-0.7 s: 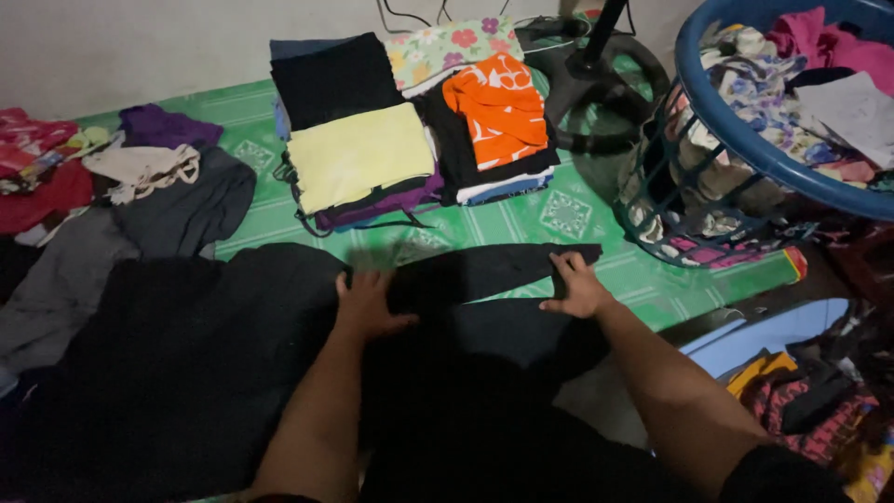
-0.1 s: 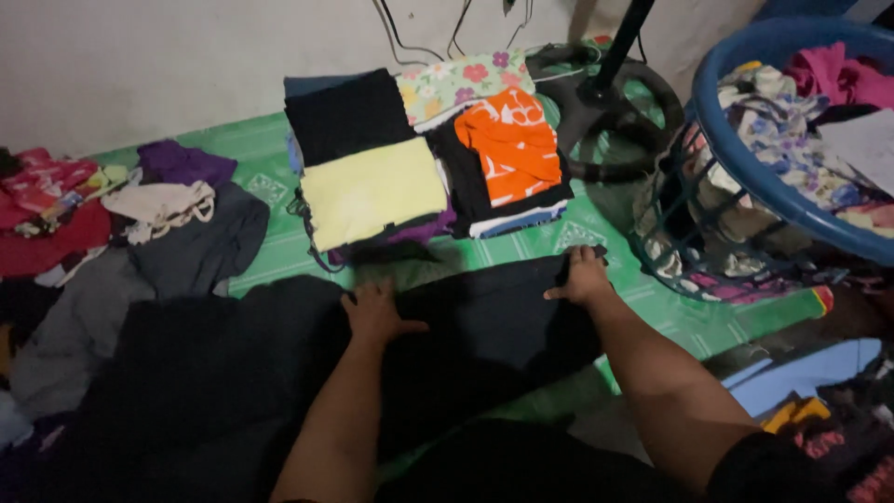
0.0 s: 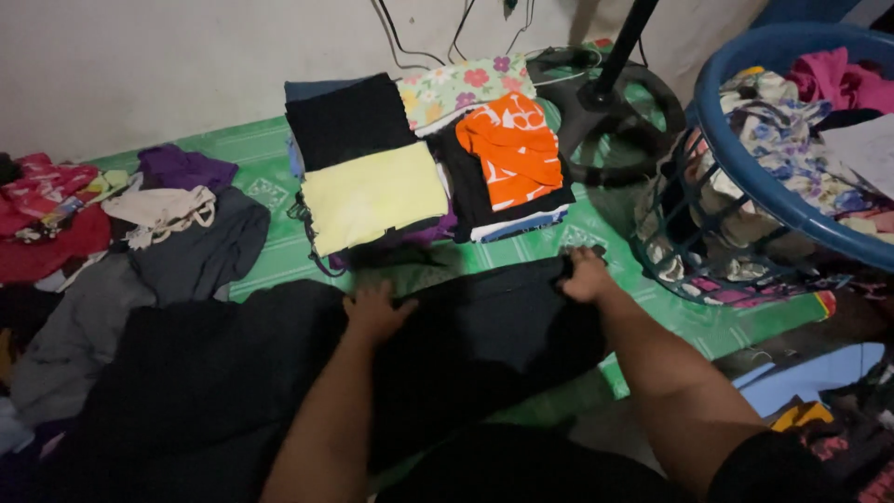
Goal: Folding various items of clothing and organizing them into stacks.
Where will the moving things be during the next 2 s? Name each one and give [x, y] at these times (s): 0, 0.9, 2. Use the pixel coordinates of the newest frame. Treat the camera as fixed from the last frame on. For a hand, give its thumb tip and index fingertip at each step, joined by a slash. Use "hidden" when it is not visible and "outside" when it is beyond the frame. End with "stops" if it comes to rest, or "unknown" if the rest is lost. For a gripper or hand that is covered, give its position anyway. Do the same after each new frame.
large black garment: [328, 366] [308, 373] [330, 365]
left hand: [414, 306]/[385, 279] [383, 371]/[381, 343] [416, 373]/[411, 342]
right hand: [559, 288]/[576, 245] [601, 331]/[604, 314] [530, 330]/[538, 296]

